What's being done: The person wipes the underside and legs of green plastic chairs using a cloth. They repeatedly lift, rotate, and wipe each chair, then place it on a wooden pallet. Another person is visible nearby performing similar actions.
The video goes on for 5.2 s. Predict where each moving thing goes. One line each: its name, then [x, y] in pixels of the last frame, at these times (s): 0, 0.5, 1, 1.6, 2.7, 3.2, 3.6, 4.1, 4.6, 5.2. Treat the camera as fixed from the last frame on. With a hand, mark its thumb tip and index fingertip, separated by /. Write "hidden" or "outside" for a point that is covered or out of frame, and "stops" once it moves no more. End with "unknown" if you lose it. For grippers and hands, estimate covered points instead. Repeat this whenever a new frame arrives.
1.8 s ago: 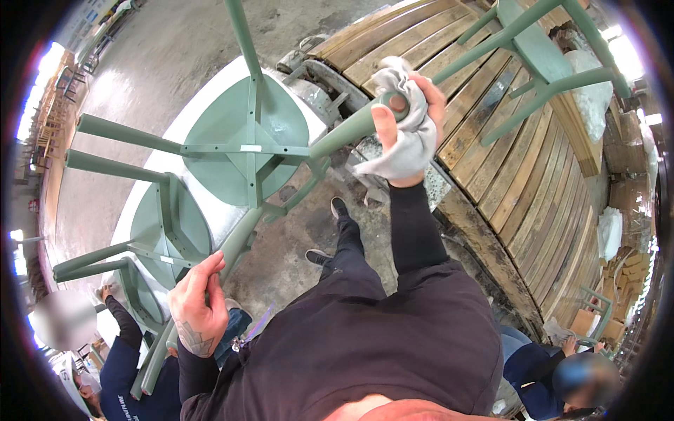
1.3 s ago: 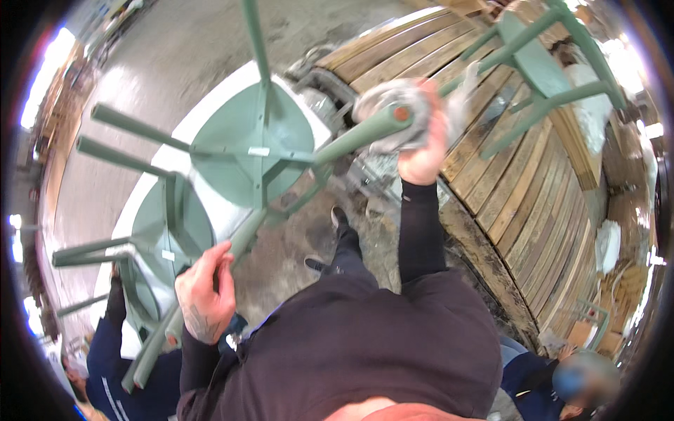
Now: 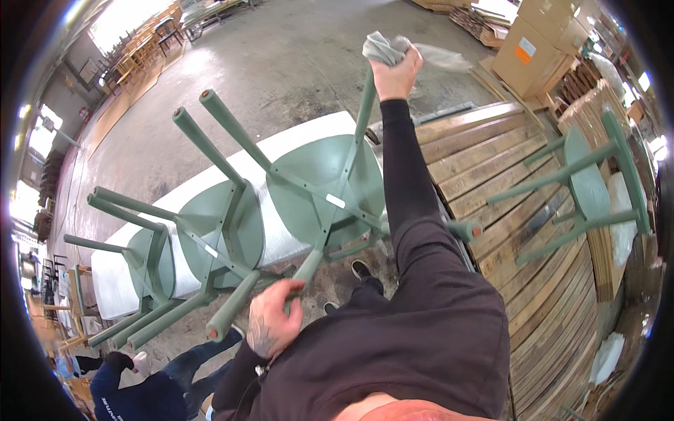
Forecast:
light grey wiping cloth: [392, 49] [358, 82] [368, 62] [361, 120] [273, 169] [260, 164] [347, 206] [281, 186] [343, 186] [269, 178]
left hand: [296, 304]/[300, 286] [286, 321]/[295, 306] [298, 309]/[297, 304] [297, 317]/[296, 314] [305, 324]/[310, 297] [300, 319]/[306, 299] [306, 320]/[308, 297] [297, 321]/[300, 299] [301, 311]/[300, 284] [302, 314]/[300, 295]
right hand: [373, 54]/[405, 43] [356, 74]/[376, 64] [369, 44]/[364, 45] [354, 108]/[366, 100] [264, 166]/[262, 152] [255, 162]/[257, 152] [354, 215]/[329, 188] [293, 199]/[282, 170] [326, 179]/[318, 154] [269, 174]/[265, 164]

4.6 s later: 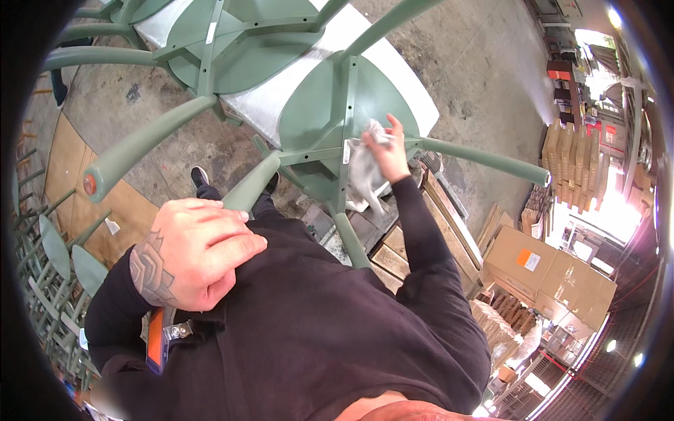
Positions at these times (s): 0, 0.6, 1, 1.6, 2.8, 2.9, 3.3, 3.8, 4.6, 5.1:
light grey wiping cloth: [366, 160] [332, 60] [338, 92] [396, 133] [375, 142] [409, 143] [334, 123] [329, 121] stops
left hand: [223, 262]/[255, 241] [223, 276]/[243, 257] [217, 274]/[238, 259] [200, 259]/[229, 251] [215, 274]/[232, 261] [215, 279]/[232, 266] [229, 279]/[240, 275] [233, 275]/[244, 261] [227, 280]/[239, 276] [229, 276]/[243, 271]
right hand: [367, 137]/[391, 115] [337, 58]/[348, 49] [335, 88]/[346, 76] [388, 132]/[391, 127] [369, 151]/[381, 146] [402, 141]/[413, 142] [333, 136]/[341, 124] [333, 106]/[344, 71] [332, 109]/[344, 77] [334, 107]/[345, 80]

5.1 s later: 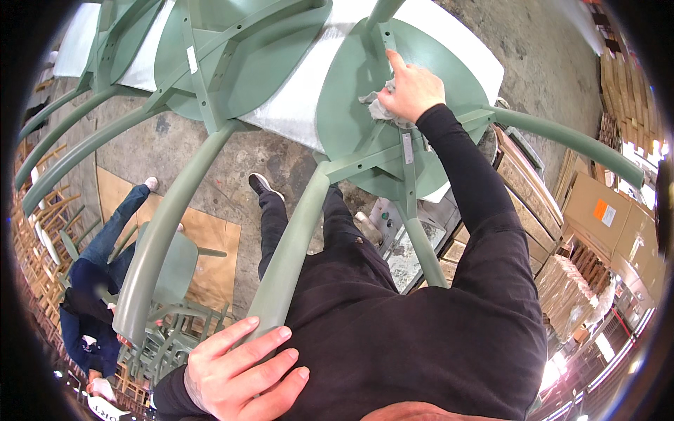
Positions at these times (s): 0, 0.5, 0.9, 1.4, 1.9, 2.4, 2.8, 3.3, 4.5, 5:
light grey wiping cloth: [383, 105] [382, 41] [382, 51] [421, 134] [481, 120] [411, 122] [402, 159] [410, 168] [436, 128] [456, 126]
left hand: [287, 380]/[300, 376] [281, 380]/[296, 375] [277, 377]/[295, 368] [254, 359]/[286, 353] [239, 352]/[266, 348] [238, 354]/[253, 349] [236, 354]/[256, 350] [253, 357]/[261, 351] [251, 354]/[244, 349] [249, 358]/[239, 346]
right hand: [388, 90]/[392, 51] [379, 51]/[407, 26] [381, 47]/[408, 20] [391, 158]/[399, 133] [472, 123]/[477, 117] [421, 123]/[433, 112] [401, 174]/[411, 157] [404, 183]/[407, 167] [461, 123]/[463, 121] [493, 126]/[494, 129]

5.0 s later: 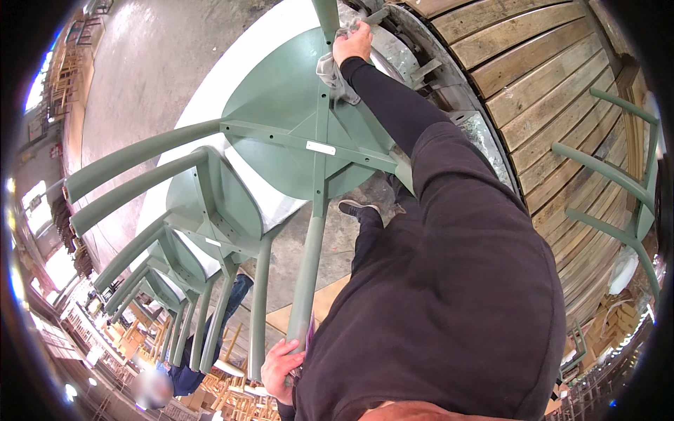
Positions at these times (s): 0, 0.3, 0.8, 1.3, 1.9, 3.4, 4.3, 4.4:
light grey wiping cloth: [337, 69] [341, 120] [354, 72] [355, 61] [354, 119] [341, 180] [332, 171] [331, 159]
left hand: [309, 364]/[298, 360] [313, 365]/[302, 362] [314, 368]/[303, 365] [311, 368]/[302, 365] [302, 369]/[304, 365] [280, 362]/[284, 359] [284, 364]/[289, 361] [286, 363]/[291, 360]
right hand: [345, 29]/[354, 25] [343, 140]/[340, 131] [360, 90]/[349, 66] [355, 66]/[350, 54] [365, 134]/[352, 121] [327, 197]/[325, 191] [343, 159]/[346, 156] [357, 151]/[354, 152]

